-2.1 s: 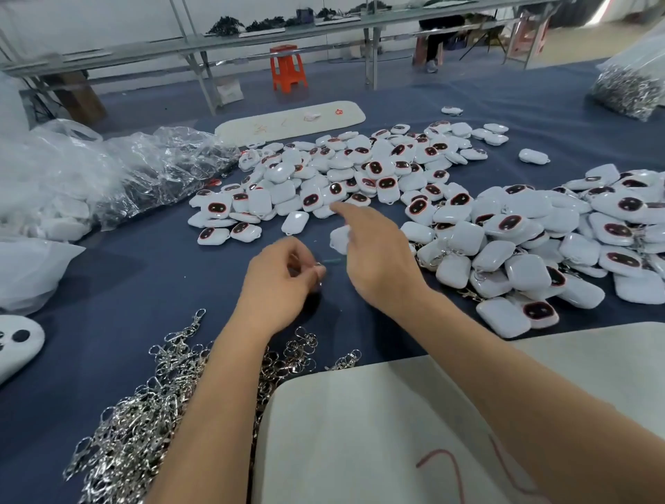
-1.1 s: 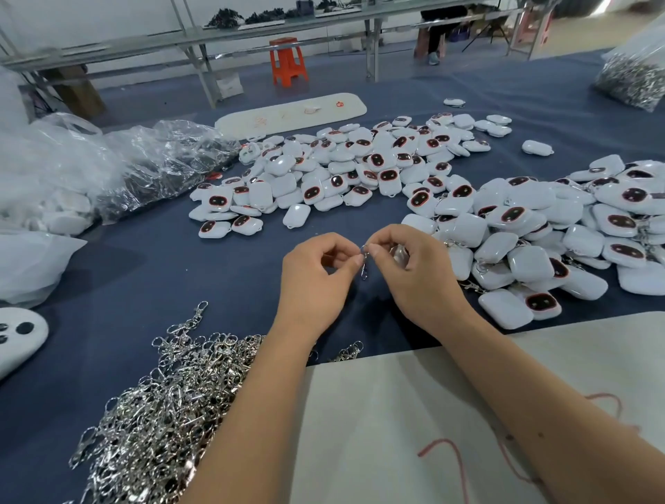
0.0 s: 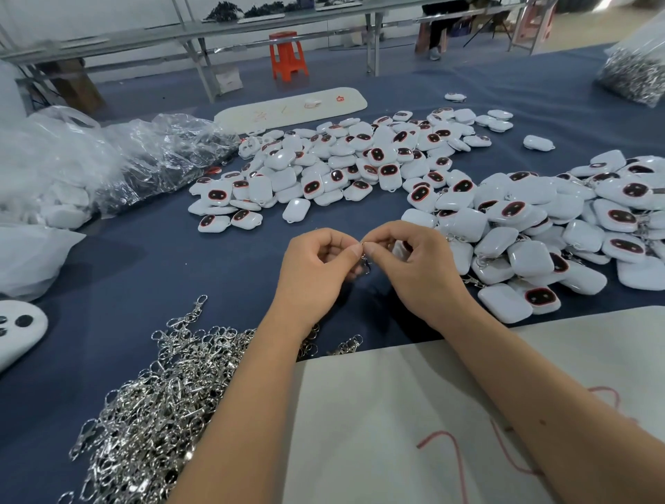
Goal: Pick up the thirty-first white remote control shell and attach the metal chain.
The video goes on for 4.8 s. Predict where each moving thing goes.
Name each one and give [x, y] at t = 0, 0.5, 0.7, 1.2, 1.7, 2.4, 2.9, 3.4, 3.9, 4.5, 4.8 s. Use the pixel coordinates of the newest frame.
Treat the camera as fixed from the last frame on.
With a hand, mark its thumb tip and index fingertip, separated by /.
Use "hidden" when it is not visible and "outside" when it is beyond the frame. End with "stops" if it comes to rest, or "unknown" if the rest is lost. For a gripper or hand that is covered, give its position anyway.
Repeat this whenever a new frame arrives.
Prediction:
white remote control shell: [401, 249] [398, 251] [397, 249] [405, 247] [397, 244] [386, 238] [391, 245] [389, 245] [390, 240] [391, 247] [391, 247]
metal chain clasp: [365, 261] [359, 259] [362, 259] [363, 245] [372, 236] [373, 261] [375, 270] [369, 267] [364, 271] [367, 259] [366, 258]
left hand: [353, 252]/[358, 254] [347, 254]/[357, 259] [348, 250]/[358, 256] [356, 246]/[362, 249] [363, 230]/[368, 233] [354, 253]/[361, 257] [349, 264]/[365, 259] [350, 256]/[357, 260] [362, 258]/[369, 260] [354, 243]/[364, 242] [356, 241]/[365, 239]
right hand: [369, 247]/[364, 251] [367, 252]/[361, 253] [369, 248]/[362, 249] [372, 245]/[364, 247] [375, 233]/[368, 232] [379, 227]/[380, 221] [380, 237]/[377, 228] [380, 237]/[374, 234] [382, 231]/[379, 224] [390, 235]/[373, 233] [390, 236]/[373, 233]

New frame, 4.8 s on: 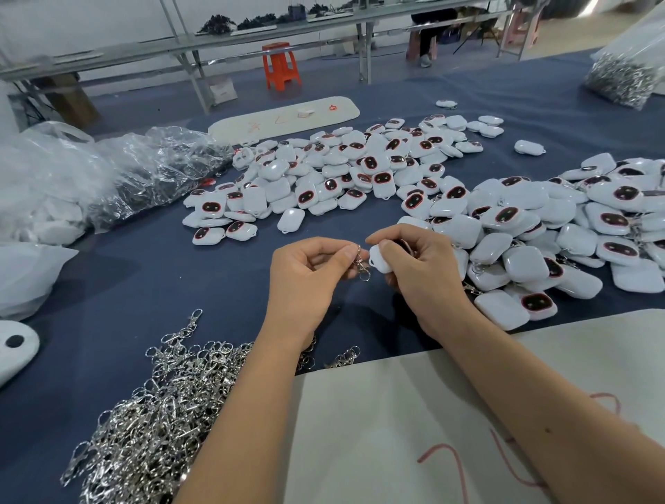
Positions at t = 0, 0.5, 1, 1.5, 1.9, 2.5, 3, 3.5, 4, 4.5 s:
metal chain clasp: [362, 268] [363, 268] [368, 271] [365, 271] [346, 269] [359, 265] [358, 268] [358, 268] [358, 264] [382, 281]
left hand: [350, 251]/[359, 249] [349, 252]/[360, 252] [354, 254]/[363, 253] [354, 275]/[365, 274] [339, 263]/[349, 266] [341, 256]/[351, 259] [342, 257]/[351, 258] [343, 260]/[351, 261] [341, 254]/[351, 261] [366, 274]/[371, 281]
right hand: [385, 245]/[368, 242] [384, 244]/[367, 243] [385, 244]/[368, 242] [381, 241]/[373, 227] [354, 262]/[348, 255] [365, 255]/[366, 262] [362, 256]/[361, 259] [363, 258]/[362, 261] [367, 248]/[367, 247] [380, 242]/[389, 252]

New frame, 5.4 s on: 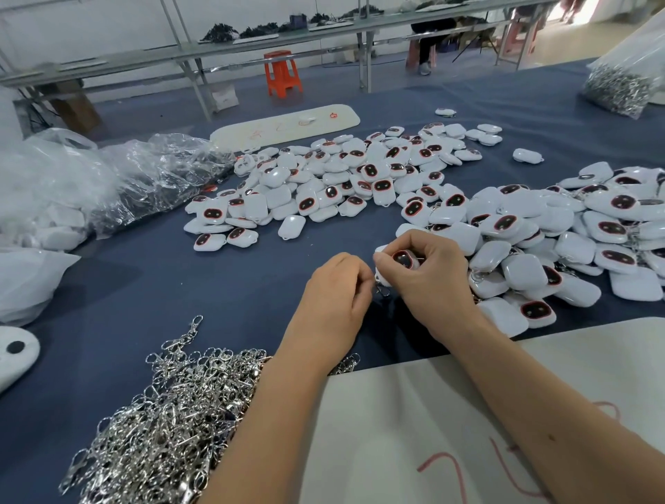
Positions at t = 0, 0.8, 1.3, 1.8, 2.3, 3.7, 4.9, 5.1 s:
white remote control shell: [397, 263] [381, 246] [375, 248] [371, 251] [370, 249] [373, 242] [394, 255] hidden
metal chain clasp: [380, 293] [359, 263] [355, 263] [346, 256] [347, 263] [354, 247] [414, 262] hidden
left hand: [363, 278]/[367, 287] [347, 252]/[356, 248] [343, 256]/[348, 249] [339, 254]/[341, 248] [334, 252]/[341, 246] [352, 252]/[351, 243] [331, 269]/[338, 253] [312, 271]/[320, 265]
right hand: [379, 254]/[384, 264] [377, 252]/[368, 235] [364, 256]/[368, 237] [363, 256]/[364, 243] [362, 259]/[366, 239] [372, 253]/[369, 229] [435, 213]/[462, 195] [341, 236]/[343, 229]

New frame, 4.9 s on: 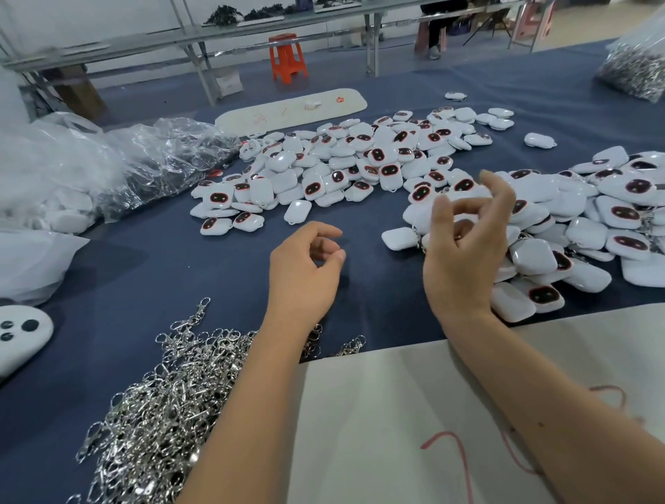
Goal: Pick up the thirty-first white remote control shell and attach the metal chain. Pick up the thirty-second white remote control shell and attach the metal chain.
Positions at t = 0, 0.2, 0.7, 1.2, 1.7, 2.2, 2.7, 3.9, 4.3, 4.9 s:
white remote control shell: [297, 211] [297, 211] [308, 220] [378, 251] [386, 254] [388, 257] [398, 249] [386, 260] [397, 253] [398, 252]
metal chain clasp: [355, 344] [355, 344] [355, 344] [350, 305] [351, 268] [358, 263] [363, 248] [357, 271] [361, 263] [359, 256]
metal chain clasp: hidden hidden [345, 351] [338, 317] [348, 307] stops
left hand: [337, 253]/[344, 237] [318, 255]/[325, 249] [349, 333]/[341, 314] [347, 302]/[337, 301] [349, 252]/[352, 255] [351, 257]/[352, 261] [356, 251]/[357, 248] [350, 265]/[353, 270] [354, 258]/[357, 260] [350, 253]/[359, 255]
right hand: [443, 196]/[472, 179] [347, 220]/[350, 213] [325, 226]/[313, 215] [373, 251]/[369, 247] [354, 256]/[353, 260] [363, 258]/[354, 258] [364, 248]/[362, 251] [371, 257]/[364, 261] [367, 255]/[361, 259] [369, 249]/[362, 251]

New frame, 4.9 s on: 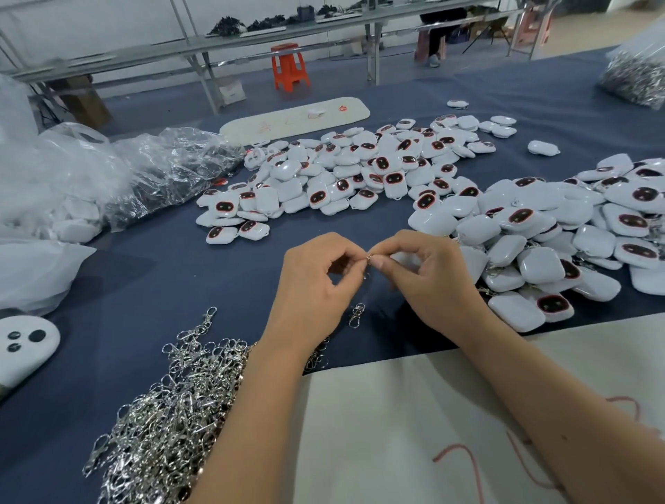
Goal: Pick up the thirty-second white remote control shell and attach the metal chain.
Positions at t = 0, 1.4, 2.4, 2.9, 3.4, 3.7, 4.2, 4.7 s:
white remote control shell: [406, 261] [406, 256] [400, 263] [404, 253] [402, 257] [407, 249] [401, 253] [402, 245]
metal chain clasp: [367, 265] [380, 273] [379, 281] [383, 263] [375, 274] [384, 264] [377, 270] [385, 257]
left hand: [358, 262]/[367, 264] [368, 268]/[373, 274] [361, 272]/[372, 280] [372, 260]/[383, 251] [360, 267]/[373, 273] [375, 259]/[377, 249] [357, 263]/[376, 264] [371, 252]/[380, 250]
right hand: [376, 257]/[370, 259] [394, 231]/[388, 251] [389, 243]/[389, 262] [398, 238]/[386, 249] [389, 241]/[392, 257] [399, 229]/[402, 249] [393, 227]/[394, 248] [406, 222]/[398, 238]

